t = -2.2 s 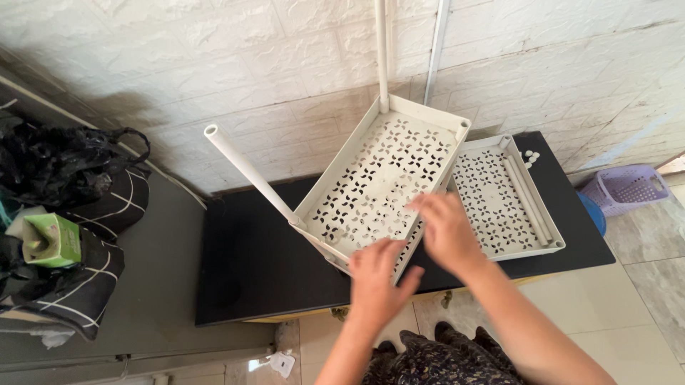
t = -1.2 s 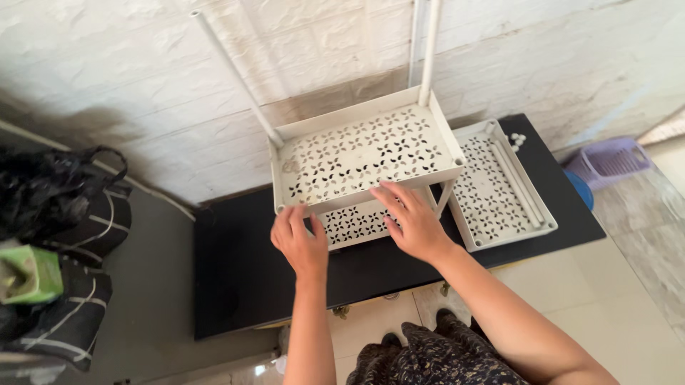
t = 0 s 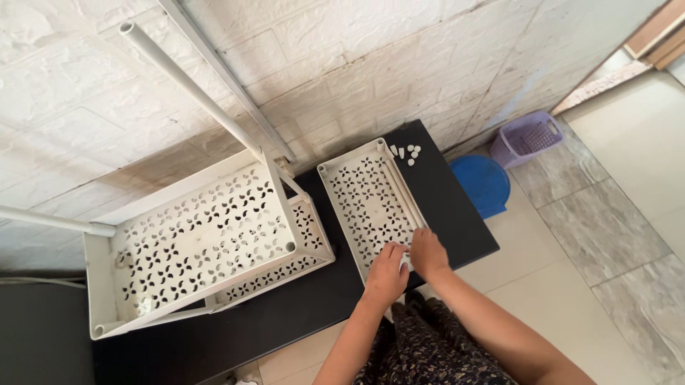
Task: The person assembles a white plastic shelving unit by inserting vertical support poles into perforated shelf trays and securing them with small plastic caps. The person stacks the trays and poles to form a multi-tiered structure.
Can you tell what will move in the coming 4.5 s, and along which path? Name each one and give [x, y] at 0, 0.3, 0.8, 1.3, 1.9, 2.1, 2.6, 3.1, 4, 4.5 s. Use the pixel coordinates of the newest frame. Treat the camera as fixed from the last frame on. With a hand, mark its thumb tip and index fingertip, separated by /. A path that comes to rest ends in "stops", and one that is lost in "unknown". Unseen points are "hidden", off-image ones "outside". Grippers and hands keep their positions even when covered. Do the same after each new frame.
white plastic support pole: [400, 201] [390, 210] [398, 152] [308, 155] [266, 207] [234, 215] [254, 209] [276, 206] [231, 219] [231, 219]
left hand: [404, 266]/[407, 250] [402, 259]/[404, 244] [317, 258]/[321, 248] [287, 253]/[277, 247] [287, 251]/[277, 249] [286, 250]/[276, 252] [287, 251]/[278, 248] [288, 249]/[277, 248] [366, 274]/[366, 260] [402, 268]/[405, 258]
right hand: [415, 247]/[418, 236] [407, 247]/[414, 240] [356, 207]/[353, 205] [288, 222]/[289, 217] [255, 246]/[269, 230] [252, 237]/[264, 241] [255, 224]/[274, 233] [259, 217]/[282, 239] [421, 197]/[415, 201] [409, 253]/[413, 240]

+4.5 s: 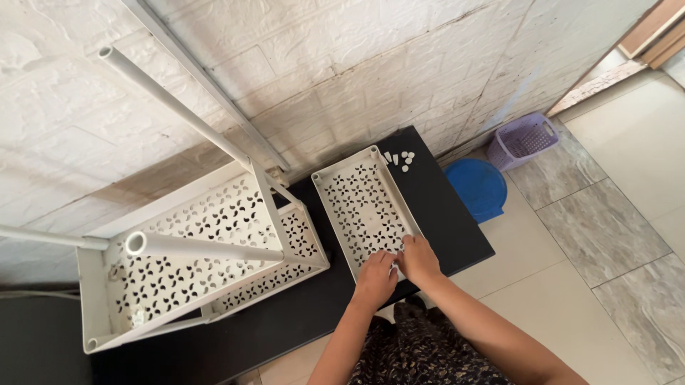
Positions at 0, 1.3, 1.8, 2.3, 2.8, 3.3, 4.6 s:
white two-tier shelf assembly: [193, 262] [193, 262] [193, 262] [193, 262] [186, 247] [189, 245] [204, 238]
white plastic support pole: [395, 203] [346, 300] [192, 375] [90, 286] [77, 257] [53, 292] [76, 289]
left hand: [394, 271]/[396, 261] [320, 348]/[322, 343] outside [84, 381]/[46, 369] [112, 327]/[77, 304] [114, 328]/[85, 299] [131, 308]/[118, 294]
right hand: [401, 256]/[405, 243] [305, 349]/[305, 337] outside [59, 344]/[58, 337] [76, 315]/[77, 312] [43, 336]/[47, 325] [44, 312]/[65, 328]

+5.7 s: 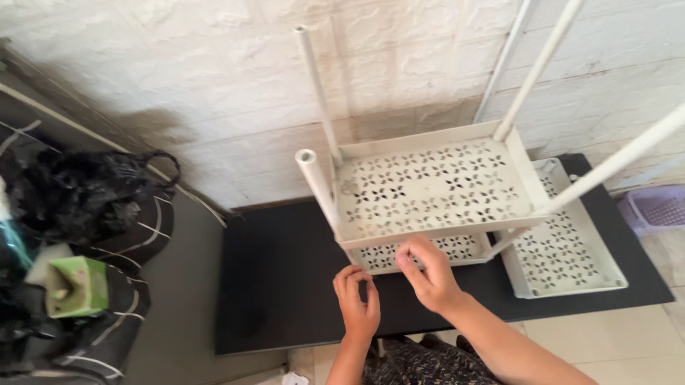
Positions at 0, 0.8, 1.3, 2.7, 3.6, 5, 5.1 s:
white perforated shelf tray: [557, 241] [557, 241] [580, 235] [636, 233] outside outside outside
left hand: [370, 282]/[368, 276] [514, 327]/[512, 320] [558, 307]/[543, 296] [594, 264]/[613, 235] outside outside outside
right hand: [400, 257]/[401, 263] [553, 315]/[561, 327] [619, 309]/[626, 311] [679, 303]/[684, 294] outside outside outside

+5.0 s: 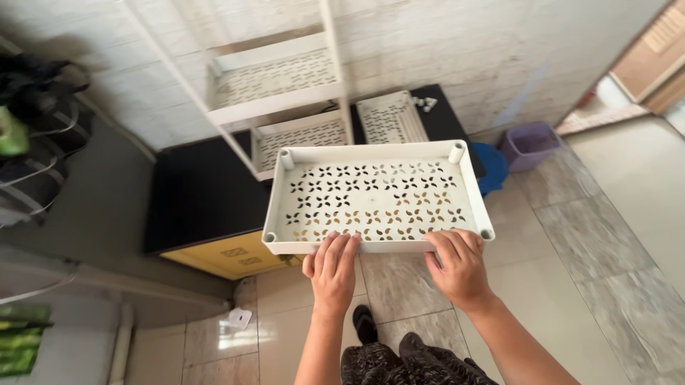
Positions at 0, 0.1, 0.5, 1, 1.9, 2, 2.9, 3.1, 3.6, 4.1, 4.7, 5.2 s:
white plastic support pole: [166, 59] [166, 59] [166, 59] [166, 59] [166, 59] [166, 59] [166, 59] [166, 59] [137, 53] [147, 53] [141, 46] [137, 42]
white perforated shelf tray: [375, 198] [351, 201] [252, 174] [155, 82] outside outside outside outside outside outside outside outside
left hand: [347, 249]/[354, 234] [326, 253]/[332, 240] [229, 231]/[232, 219] [141, 150]/[146, 135] outside outside outside outside [103, 26]/[75, 11] [118, 29]/[112, 18] [120, 28]/[112, 16] [122, 26]/[121, 22]
right hand: [427, 252]/[427, 236] [409, 252]/[407, 237] [307, 227]/[289, 209] [228, 139]/[205, 122] outside outside outside outside outside outside outside outside

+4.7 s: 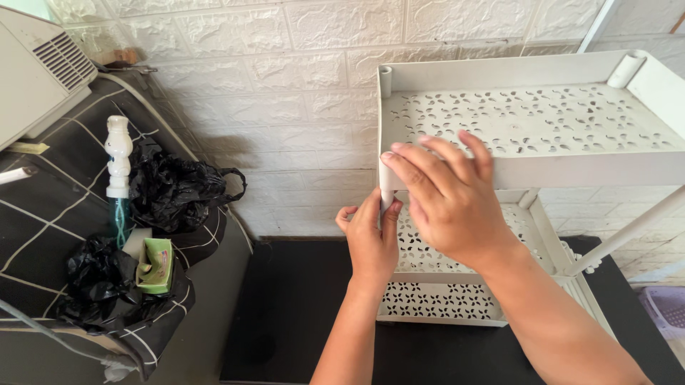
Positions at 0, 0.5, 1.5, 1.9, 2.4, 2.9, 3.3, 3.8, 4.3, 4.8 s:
white two-tier shelf assembly: [444, 273] [444, 273] [444, 273] [444, 273] [444, 273] [444, 273] [444, 273] [451, 240] [474, 258] [489, 269]
white plastic support pole: [629, 233] [629, 233] [629, 233] [629, 233] [656, 233] outside outside outside [636, 280] hidden
white plastic support pole: [386, 205] [389, 204] [428, 221] [428, 221] [428, 221] [428, 221] [428, 221] [426, 213] [399, 186] hidden
white perforated shelf tray: [524, 123] [531, 117] [577, 121] [579, 109] [595, 110] [593, 110] [589, 107] [580, 107] [564, 119] [568, 115]
left hand: [396, 203]/[389, 188] [399, 201]/[396, 195] [591, 200]/[608, 146] [665, 185]/outside outside outside outside outside [571, 217]/[624, 203] [576, 230]/[606, 183]
right hand: [412, 185]/[387, 158] [408, 195]/[384, 157] [627, 201]/[641, 148] outside [648, 196]/[658, 184] outside outside outside [641, 176]/[673, 144] [598, 216]/[622, 180]

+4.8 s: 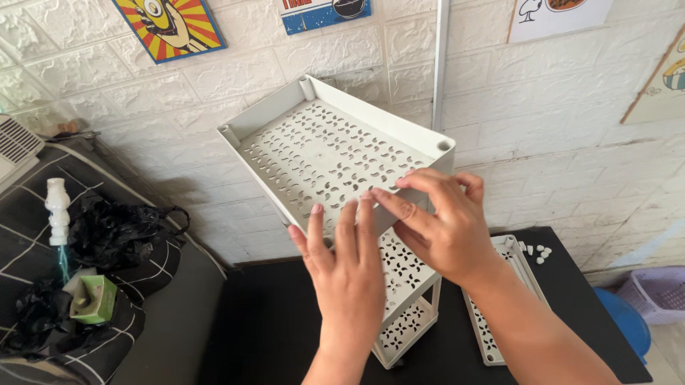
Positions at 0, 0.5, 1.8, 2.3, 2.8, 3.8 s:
white two-tier shelf assembly: [398, 278] [370, 279] [369, 280] [377, 288] [382, 299] [392, 301]
white perforated shelf tray: [332, 150] [319, 161] [312, 157] [327, 167] [318, 169] [345, 154]
left hand: [364, 238]/[362, 199] [314, 250]/[313, 223] [291, 274]/[274, 224] [260, 251]/[201, 227] [272, 263]/[277, 259] [299, 235]/[262, 213]
right hand: [393, 224]/[377, 195] [389, 218]/[380, 184] [333, 219]/[306, 190] [300, 236]/[257, 207] [259, 260]/[220, 239] [305, 231]/[279, 195]

